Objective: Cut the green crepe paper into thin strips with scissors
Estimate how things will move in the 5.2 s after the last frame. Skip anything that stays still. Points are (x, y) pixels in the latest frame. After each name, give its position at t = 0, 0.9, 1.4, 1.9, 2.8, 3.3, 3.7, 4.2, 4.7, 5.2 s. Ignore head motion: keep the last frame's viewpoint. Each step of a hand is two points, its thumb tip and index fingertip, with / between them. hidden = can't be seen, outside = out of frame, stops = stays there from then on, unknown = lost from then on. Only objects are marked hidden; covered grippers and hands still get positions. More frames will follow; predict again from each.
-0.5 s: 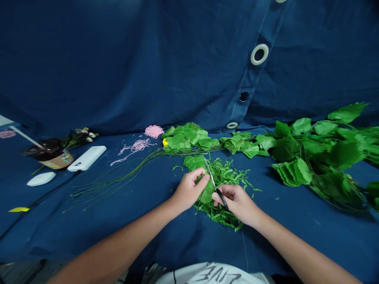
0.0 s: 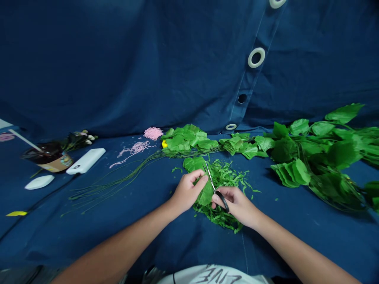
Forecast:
black-handled scissors: (214, 190) (215, 188) (214, 189) (214, 190) (220, 181) (220, 180) (221, 179) (223, 179) (223, 178) (216, 186)
green crepe paper leaf: (205, 191) (205, 193) (205, 194) (205, 195) (204, 187) (188, 185) (193, 187) (205, 182) (208, 182) (202, 175)
left hand: (208, 176)/(204, 186) (210, 177)/(206, 186) (208, 176)/(203, 187) (209, 178)/(204, 189) (206, 172)/(207, 180) (193, 163)/(192, 182) (195, 175)/(199, 180) (205, 170)/(214, 178) (216, 184)/(216, 181) (208, 175)/(205, 177)
right hand: (212, 199)/(214, 207) (212, 198)/(217, 207) (212, 199)/(213, 207) (211, 200)/(215, 207) (219, 184)/(215, 197) (219, 183)/(214, 193) (220, 183)/(214, 192) (221, 182)/(217, 192) (219, 185)/(221, 194) (214, 194)/(213, 202)

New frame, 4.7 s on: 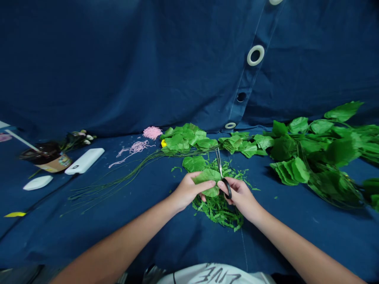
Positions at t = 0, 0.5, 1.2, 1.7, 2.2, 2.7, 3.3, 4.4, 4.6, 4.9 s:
black-handled scissors: (222, 177) (215, 185) (215, 184) (215, 186) (213, 188) (211, 187) stops
green crepe paper leaf: (208, 181) (201, 174) stops
left hand: (215, 183)/(215, 180) (207, 175)/(204, 176) (205, 171)/(202, 174) (205, 171)/(203, 174) (205, 170)/(204, 174) (206, 174)/(202, 178) (206, 175)/(202, 180) (206, 176)/(203, 181) (204, 173)/(202, 179) (207, 175)/(203, 180)
right hand: (218, 184)/(221, 193) (213, 193)/(212, 201) (213, 193)/(214, 201) (211, 196)/(214, 201) (209, 201)/(218, 200) (207, 196)/(208, 203) (207, 196)/(209, 203) (209, 195)/(206, 201) (207, 198)/(207, 203) (206, 198)/(206, 200)

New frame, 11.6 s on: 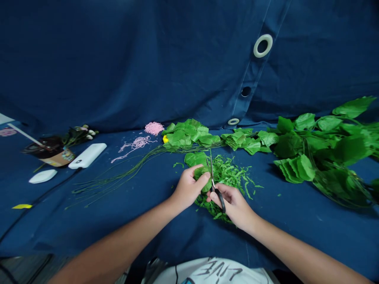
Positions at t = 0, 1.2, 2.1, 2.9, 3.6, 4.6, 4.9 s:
left hand: (210, 173)/(207, 179) (212, 174)/(208, 181) (209, 170)/(207, 175) (210, 173)/(208, 177) (210, 172)/(208, 176) (210, 174)/(209, 172) (210, 173)/(209, 178)

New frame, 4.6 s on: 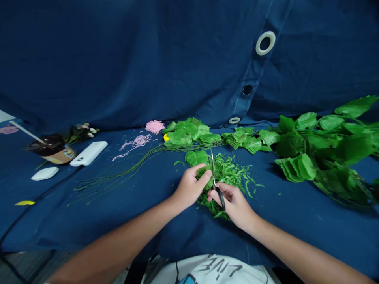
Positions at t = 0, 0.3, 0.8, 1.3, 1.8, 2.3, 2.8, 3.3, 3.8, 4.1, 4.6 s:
left hand: (211, 172)/(210, 170) (211, 171)/(209, 177) (211, 172)/(208, 179) (210, 172)/(208, 177) (209, 171)/(205, 180) stops

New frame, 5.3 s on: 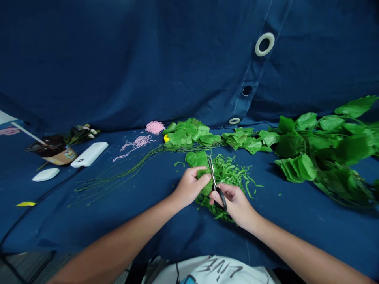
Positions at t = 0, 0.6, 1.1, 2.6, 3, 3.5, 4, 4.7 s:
green crepe paper leaf: (205, 181) (205, 177) (203, 178) (203, 177) (204, 176) (198, 164) stops
left hand: (211, 174)/(206, 183) (209, 168)/(208, 174) (209, 172)/(205, 177) (210, 171)/(207, 175) (203, 165)/(205, 174) (211, 169)/(210, 175) (210, 170)/(208, 179) (209, 170)/(207, 178)
right hand: (211, 195)/(213, 203) (217, 185)/(214, 195) (213, 194)/(211, 203) (211, 195)/(214, 205) (213, 191)/(216, 202) (213, 191)/(217, 200) (214, 191)/(211, 199) (211, 196)/(215, 202)

